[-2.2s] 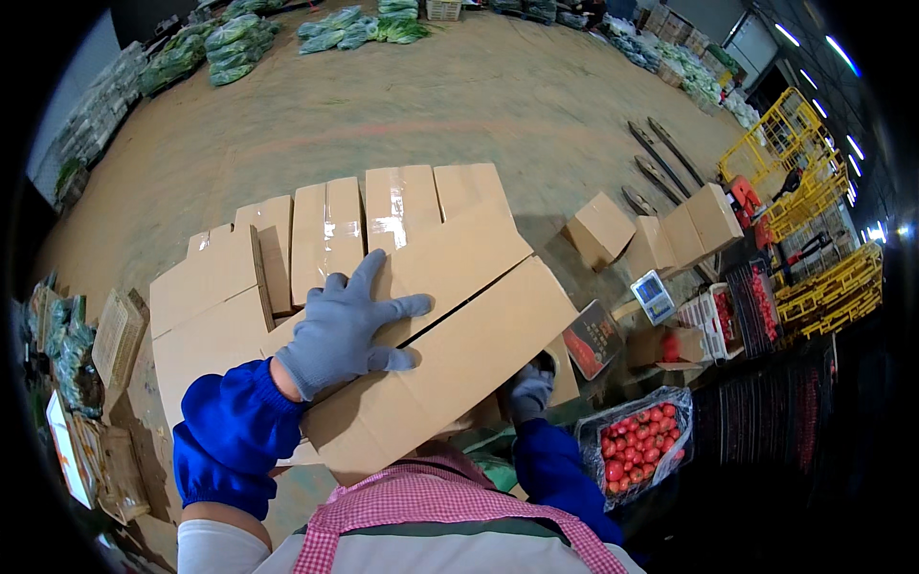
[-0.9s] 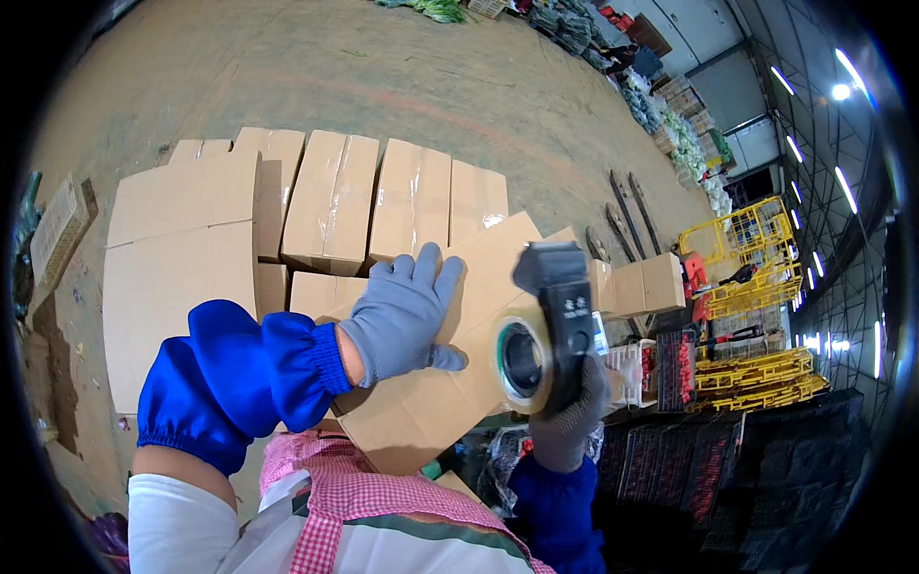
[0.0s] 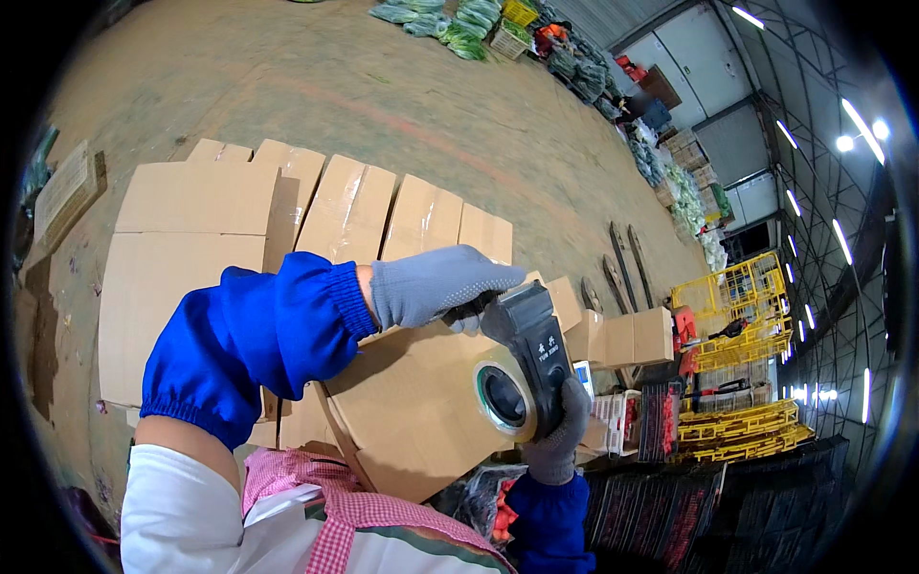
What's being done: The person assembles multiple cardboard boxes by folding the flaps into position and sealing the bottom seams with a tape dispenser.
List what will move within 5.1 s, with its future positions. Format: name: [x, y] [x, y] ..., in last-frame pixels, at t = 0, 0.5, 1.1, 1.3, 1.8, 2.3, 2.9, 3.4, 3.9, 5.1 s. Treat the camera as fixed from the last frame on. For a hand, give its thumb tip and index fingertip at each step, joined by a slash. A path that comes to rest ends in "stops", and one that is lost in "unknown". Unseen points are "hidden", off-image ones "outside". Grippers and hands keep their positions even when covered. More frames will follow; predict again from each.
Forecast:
brown cardboard box: [431, 387] [431, 387] [431, 387] [431, 387] [417, 395] [424, 382] [462, 394] [467, 396] [477, 397] [449, 460]
black tape dispenser: [524, 366] [518, 359] [510, 378] [511, 376] [505, 374] [505, 384] [552, 532] [507, 521] [466, 486] [536, 478]
left hand: [518, 270]/[495, 317] [497, 280]/[474, 294] [436, 268]/[422, 280] [436, 304]/[419, 311] [437, 312]/[445, 313] [446, 474]/[449, 413] [446, 462]/[442, 402] [446, 465]/[445, 406] [441, 463]/[450, 407] [485, 457]/[479, 462]
right hand: [527, 392]/[556, 369] [526, 390]/[550, 365] [523, 407]/[543, 371] [530, 403]/[548, 370] [555, 375]/[538, 383] [537, 391]/[527, 358] [604, 547]/[569, 539] [541, 532]/[532, 531] [496, 475]/[481, 480] [599, 501]/[572, 483]

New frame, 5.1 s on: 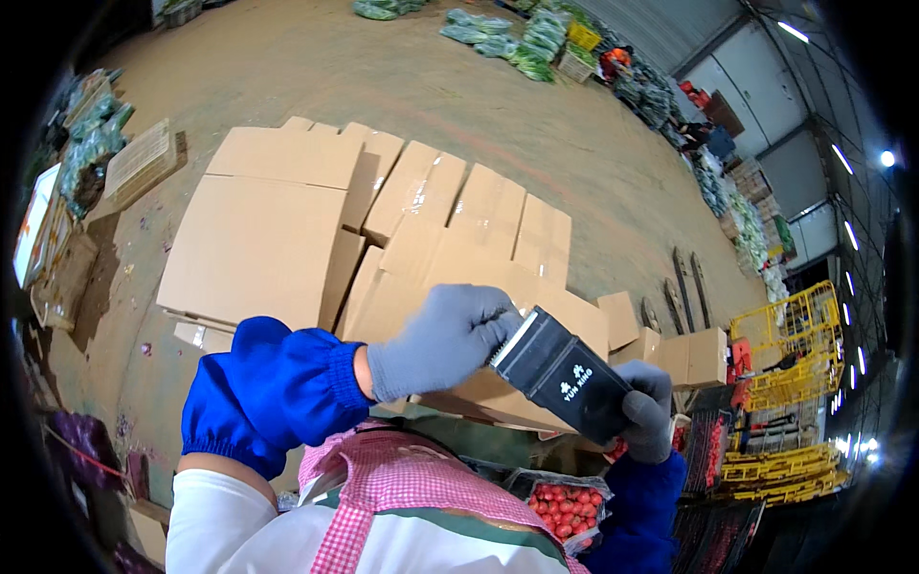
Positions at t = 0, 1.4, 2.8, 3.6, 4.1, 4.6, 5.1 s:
brown cardboard box: [481, 323] [461, 322] [529, 353] [594, 370] [570, 374] [537, 343] [471, 335]
black tape dispenser: [567, 380] [577, 350] [577, 413] [540, 394] [540, 394] [540, 394] hidden
left hand: [515, 318]/[510, 336] [365, 282]/[359, 304] [456, 373]/[489, 318] [529, 420]/[565, 358] [540, 402]/[561, 352] [491, 316]/[497, 267] [376, 325]/[384, 292]
right hand: [631, 401]/[604, 390] [614, 343]/[619, 355] [587, 391]/[588, 393] [597, 373]/[607, 335] [565, 356]/[562, 345] [582, 371]/[592, 361] [501, 341]/[505, 325]

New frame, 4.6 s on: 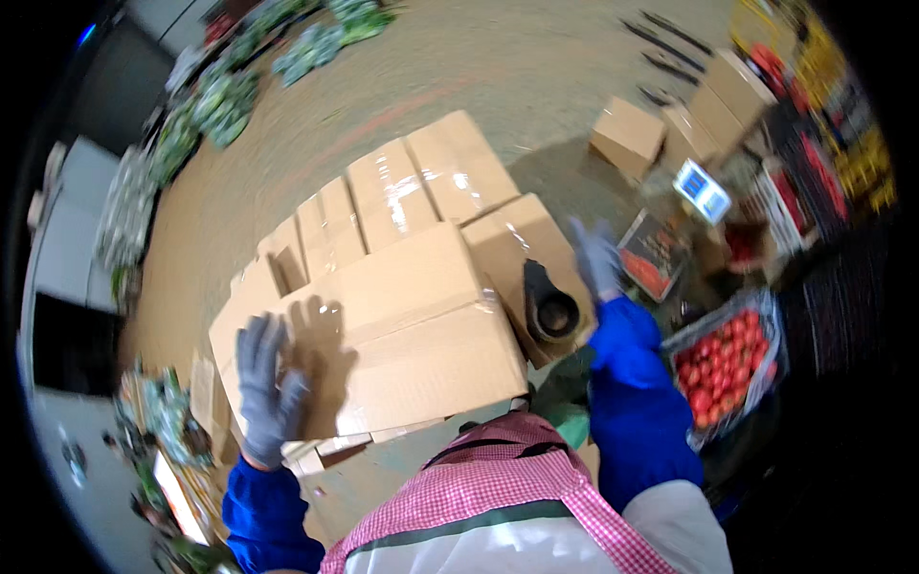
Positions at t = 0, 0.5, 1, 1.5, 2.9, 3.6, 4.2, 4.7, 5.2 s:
brown cardboard box: [395, 330] [287, 425] outside outside outside outside outside stops
brown cardboard box: [241, 323] [241, 323] [241, 323] [241, 323] [241, 323] [241, 323] [241, 323] [241, 323] [254, 397]
left hand: [300, 371]/[278, 328] [286, 420]/[293, 383] outside outside outside outside outside/[477, 573] [313, 480]/[311, 472] [266, 453]/[259, 456]
right hand: [581, 242]/[582, 223] [436, 315]/[440, 290] [255, 537]/[248, 519] outside [352, 541]/[361, 537] [364, 537]/[373, 532] [379, 534]/[384, 526] [405, 444]/[406, 437] [348, 404]/[353, 395]

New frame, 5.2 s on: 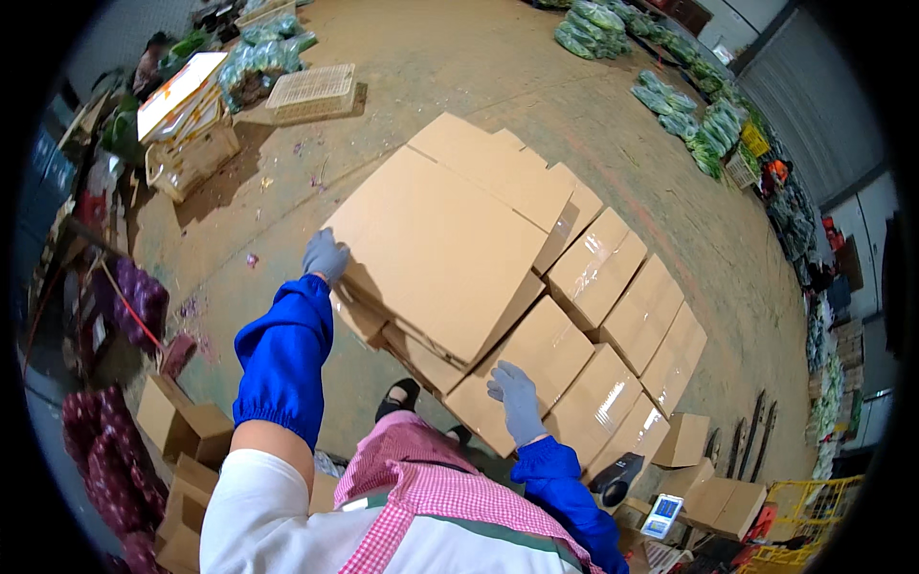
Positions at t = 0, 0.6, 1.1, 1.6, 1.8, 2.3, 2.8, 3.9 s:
brown cardboard box: [445, 237] [450, 231] [577, 281] [664, 438] [677, 424] [679, 429] [577, 382] [650, 411]
left hand: [342, 245]/[329, 231] [330, 230]/[322, 237] [431, 275]/[424, 277] [670, 487]/[706, 455] [684, 496]/[705, 464] [686, 490]/[680, 478] [606, 405]/[617, 378] [708, 397]/[711, 383]
right hand: [498, 372]/[497, 365] [481, 327]/[488, 336] [665, 371]/[657, 371] [688, 495]/[705, 491] [642, 494]/[656, 491] [649, 511]/[662, 516] [656, 402]/[663, 410] [673, 479]/[669, 481]

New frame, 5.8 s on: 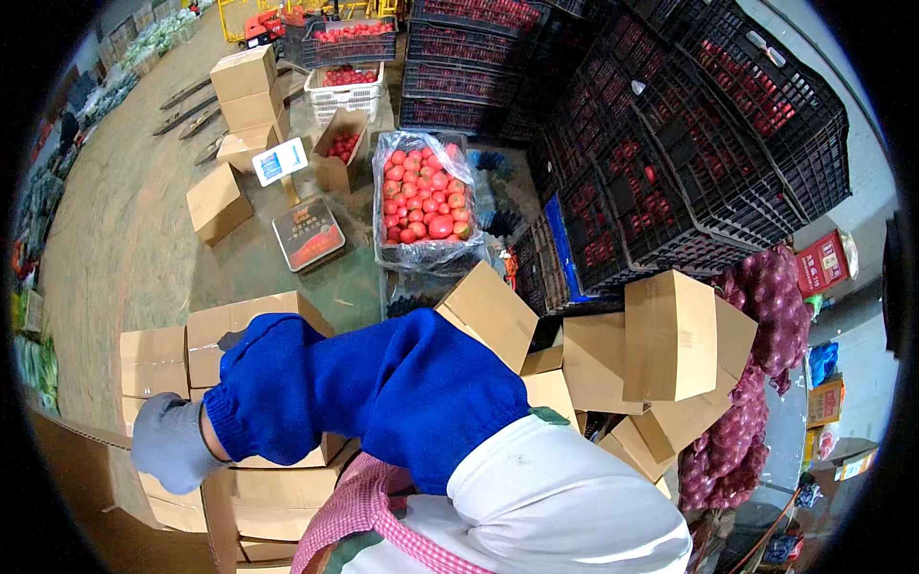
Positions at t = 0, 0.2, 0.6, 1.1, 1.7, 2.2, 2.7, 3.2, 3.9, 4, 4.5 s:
brown cardboard box: [108, 502] hidden [150, 541] [160, 508] [170, 501] [175, 520] [179, 495] [190, 511] [202, 497] [208, 499] [218, 511]
right hand: [166, 464]/[161, 448] [81, 439]/[78, 418] unknown

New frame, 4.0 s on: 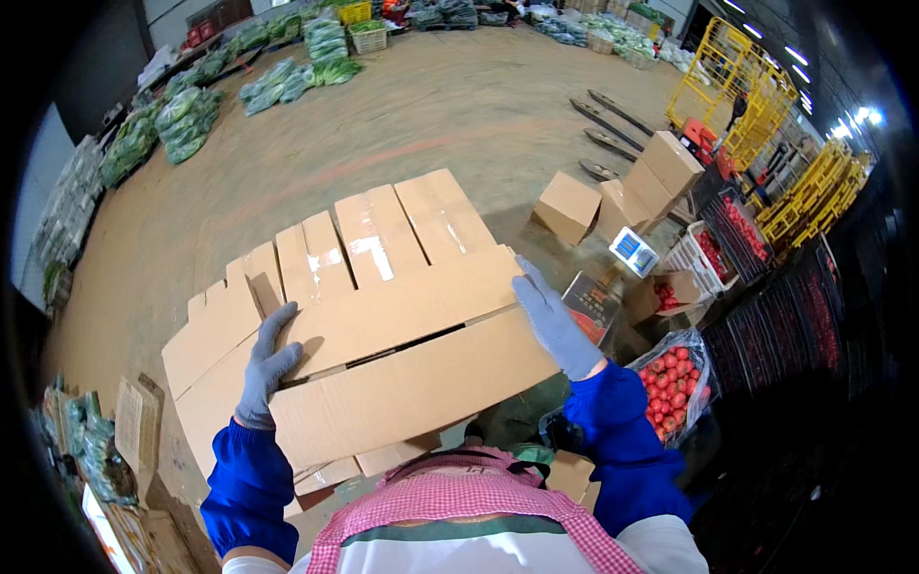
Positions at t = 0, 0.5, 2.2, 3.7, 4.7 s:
black tape dispenser: hidden hidden [312, 356] [321, 376] [289, 452]
brown cardboard box: [409, 356] [406, 373] [341, 394] [407, 385] [366, 383]
left hand: [294, 350]/[293, 310] [365, 409]/[353, 323] [326, 294]/[345, 287] [389, 303]/[375, 311] [371, 453]/[343, 390]
right hand: [515, 288]/[516, 262] [498, 298]/[495, 269] [435, 374]/[427, 366] [435, 414]/[432, 413] [427, 414]/[413, 405]

